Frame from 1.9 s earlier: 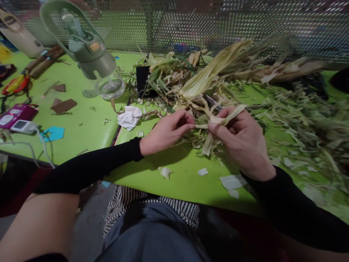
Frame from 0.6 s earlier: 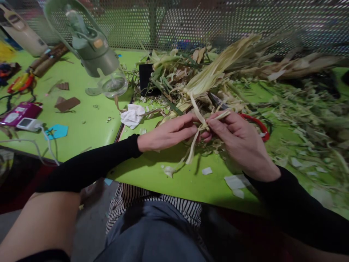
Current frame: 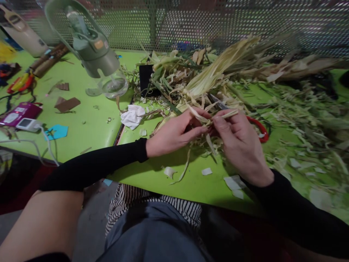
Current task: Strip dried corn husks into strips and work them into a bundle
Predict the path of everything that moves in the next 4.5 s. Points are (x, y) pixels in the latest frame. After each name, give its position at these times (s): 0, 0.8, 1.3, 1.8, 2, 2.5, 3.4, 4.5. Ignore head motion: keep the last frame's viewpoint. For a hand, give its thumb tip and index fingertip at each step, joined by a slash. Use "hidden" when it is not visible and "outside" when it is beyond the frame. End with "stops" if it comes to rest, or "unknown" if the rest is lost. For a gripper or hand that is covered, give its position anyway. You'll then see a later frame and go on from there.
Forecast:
knotted corn husk strips: (208, 124) (240, 110) (202, 129) (193, 131) (198, 133) (186, 128) (197, 150) (190, 121)
left hand: (210, 128)/(208, 119) (243, 114)/(244, 106) (201, 131)/(202, 124) (199, 136)/(198, 129) (200, 137)/(199, 135) (192, 126)/(188, 132) (205, 156)/(195, 167) (193, 125)/(198, 124)
right hand: (209, 114)/(213, 121) (261, 89)/(246, 104) (207, 111)/(206, 122) (196, 121)/(198, 128) (203, 116)/(204, 125) (187, 135)/(205, 150) (184, 132)/(191, 139) (188, 136)/(192, 146)

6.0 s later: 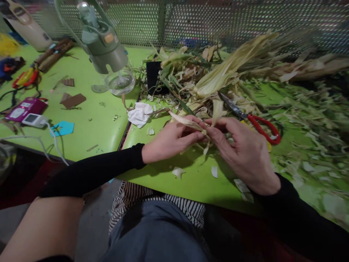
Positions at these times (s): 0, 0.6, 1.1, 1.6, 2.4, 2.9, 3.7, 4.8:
knotted corn husk strips: (206, 131) (207, 136) (211, 140) (212, 138) (213, 147) (204, 137) (195, 123) (199, 124)
left hand: (207, 133)/(205, 132) (208, 140)/(205, 139) (215, 145)/(207, 145) (217, 145)/(208, 149) (214, 154)/(207, 160) (209, 132)/(210, 145) (193, 125)/(205, 124) (204, 123)/(206, 121)
right hand: (206, 127)/(205, 130) (207, 127)/(207, 130) (213, 124)/(215, 127) (213, 128)/(211, 132) (199, 132)/(209, 143) (207, 124)/(208, 133) (220, 123)/(227, 131) (192, 140)/(200, 154)

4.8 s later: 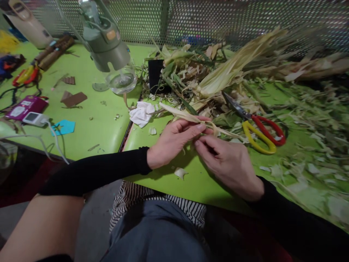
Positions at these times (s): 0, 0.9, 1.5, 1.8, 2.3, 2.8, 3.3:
knotted corn husk strips: (203, 124) (206, 128) (208, 129) (208, 125) (209, 128) (211, 125) (208, 126)
left hand: (208, 123)/(210, 121) (209, 129)/(204, 129) (208, 131)/(205, 136) (208, 126)/(202, 131) (210, 128)/(202, 138) (213, 127)/(211, 124) (214, 127)/(202, 128)
right hand: (195, 141)/(204, 155) (207, 130)/(203, 133) (213, 130)/(209, 127) (210, 130)/(212, 131) (208, 130)/(209, 136) (209, 127)/(211, 132) (205, 133)/(209, 136)

